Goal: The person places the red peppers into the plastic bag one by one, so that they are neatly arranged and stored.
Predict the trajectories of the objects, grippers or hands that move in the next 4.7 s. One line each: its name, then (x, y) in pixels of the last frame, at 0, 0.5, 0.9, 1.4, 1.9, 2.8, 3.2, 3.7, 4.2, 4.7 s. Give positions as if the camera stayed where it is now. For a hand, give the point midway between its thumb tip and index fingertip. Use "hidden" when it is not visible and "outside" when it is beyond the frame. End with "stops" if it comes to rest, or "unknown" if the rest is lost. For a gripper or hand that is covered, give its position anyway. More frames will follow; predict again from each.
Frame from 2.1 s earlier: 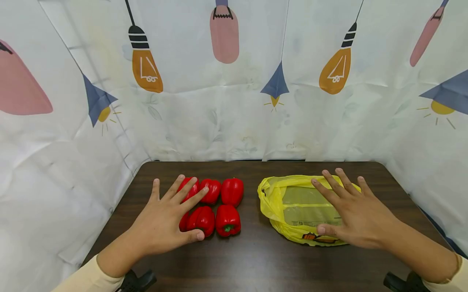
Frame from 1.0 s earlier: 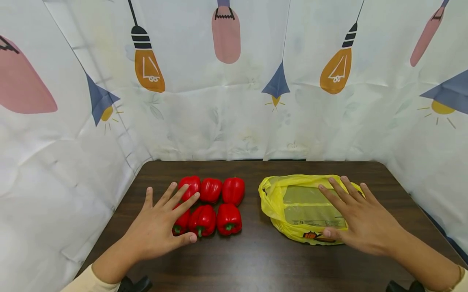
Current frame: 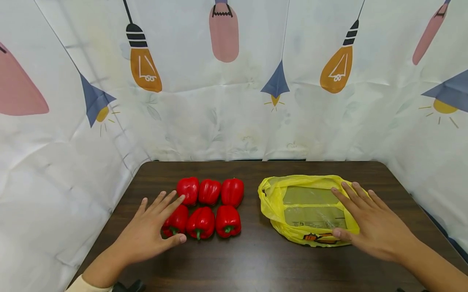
left hand: (176, 218) (169, 217) (165, 219) stops
right hand: (330, 212) (337, 210) (344, 210) (350, 211) (357, 212) (367, 217) (371, 220) (375, 220) (373, 221) (377, 213)

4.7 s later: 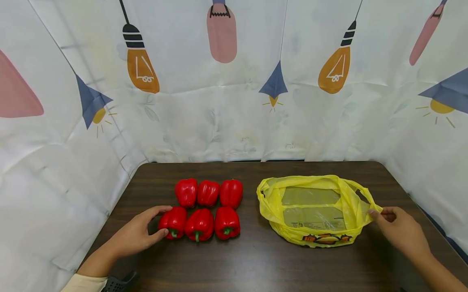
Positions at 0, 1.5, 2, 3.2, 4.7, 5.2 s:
red bell pepper: (173, 223) (171, 225) (170, 219) (189, 206) (217, 208) (225, 209)
left hand: (162, 223) (159, 226) (157, 219) (177, 209) (207, 210) (213, 210)

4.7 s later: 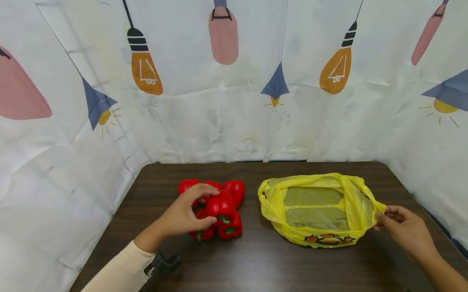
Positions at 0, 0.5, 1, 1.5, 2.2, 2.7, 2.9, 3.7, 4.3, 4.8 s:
red bell pepper: (219, 208) (227, 209) (234, 209) (243, 208) (256, 209) (264, 210) (267, 210) (278, 211) (285, 212) (288, 210)
left hand: (209, 210) (215, 210) (224, 210) (232, 210) (247, 211) (254, 212) (257, 212) (269, 213) (277, 214) (281, 212)

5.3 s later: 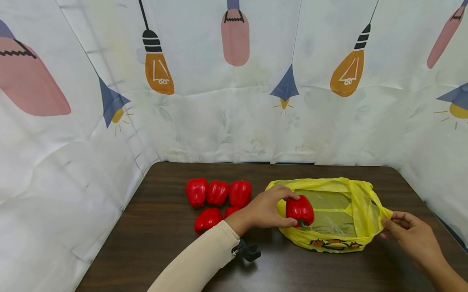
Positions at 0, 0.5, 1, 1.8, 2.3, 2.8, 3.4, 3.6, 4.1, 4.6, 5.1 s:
left hand: (292, 214) (295, 215) (297, 217) (292, 218) (283, 213) (263, 203) (236, 198) (227, 197) (210, 193) (196, 191) (190, 193)

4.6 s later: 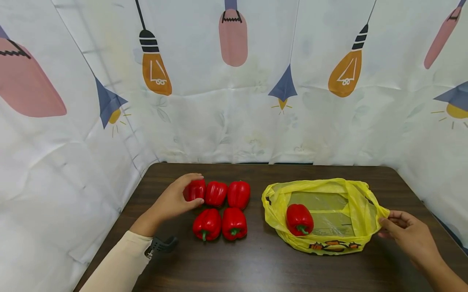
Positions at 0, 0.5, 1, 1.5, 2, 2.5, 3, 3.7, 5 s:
red bell pepper: (195, 191) (195, 191) (196, 193) (194, 191) (193, 183) (207, 178) (216, 178) (229, 178) (261, 183)
left hand: (194, 192) (188, 194) (186, 197) (184, 195) (181, 187) (196, 182) (207, 181) (219, 181) (252, 185)

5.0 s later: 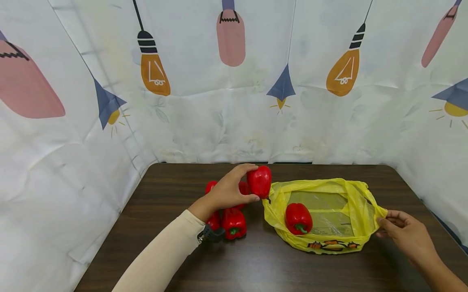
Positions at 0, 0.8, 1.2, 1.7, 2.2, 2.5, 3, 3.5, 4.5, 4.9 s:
red bell pepper: (259, 182) (275, 186) (280, 186) (284, 185) (286, 186) (287, 187) (289, 188) (293, 190) stops
left hand: (251, 184) (268, 188) (274, 188) (278, 187) (280, 187) (282, 187) (283, 189) (283, 191) (276, 189) (267, 192)

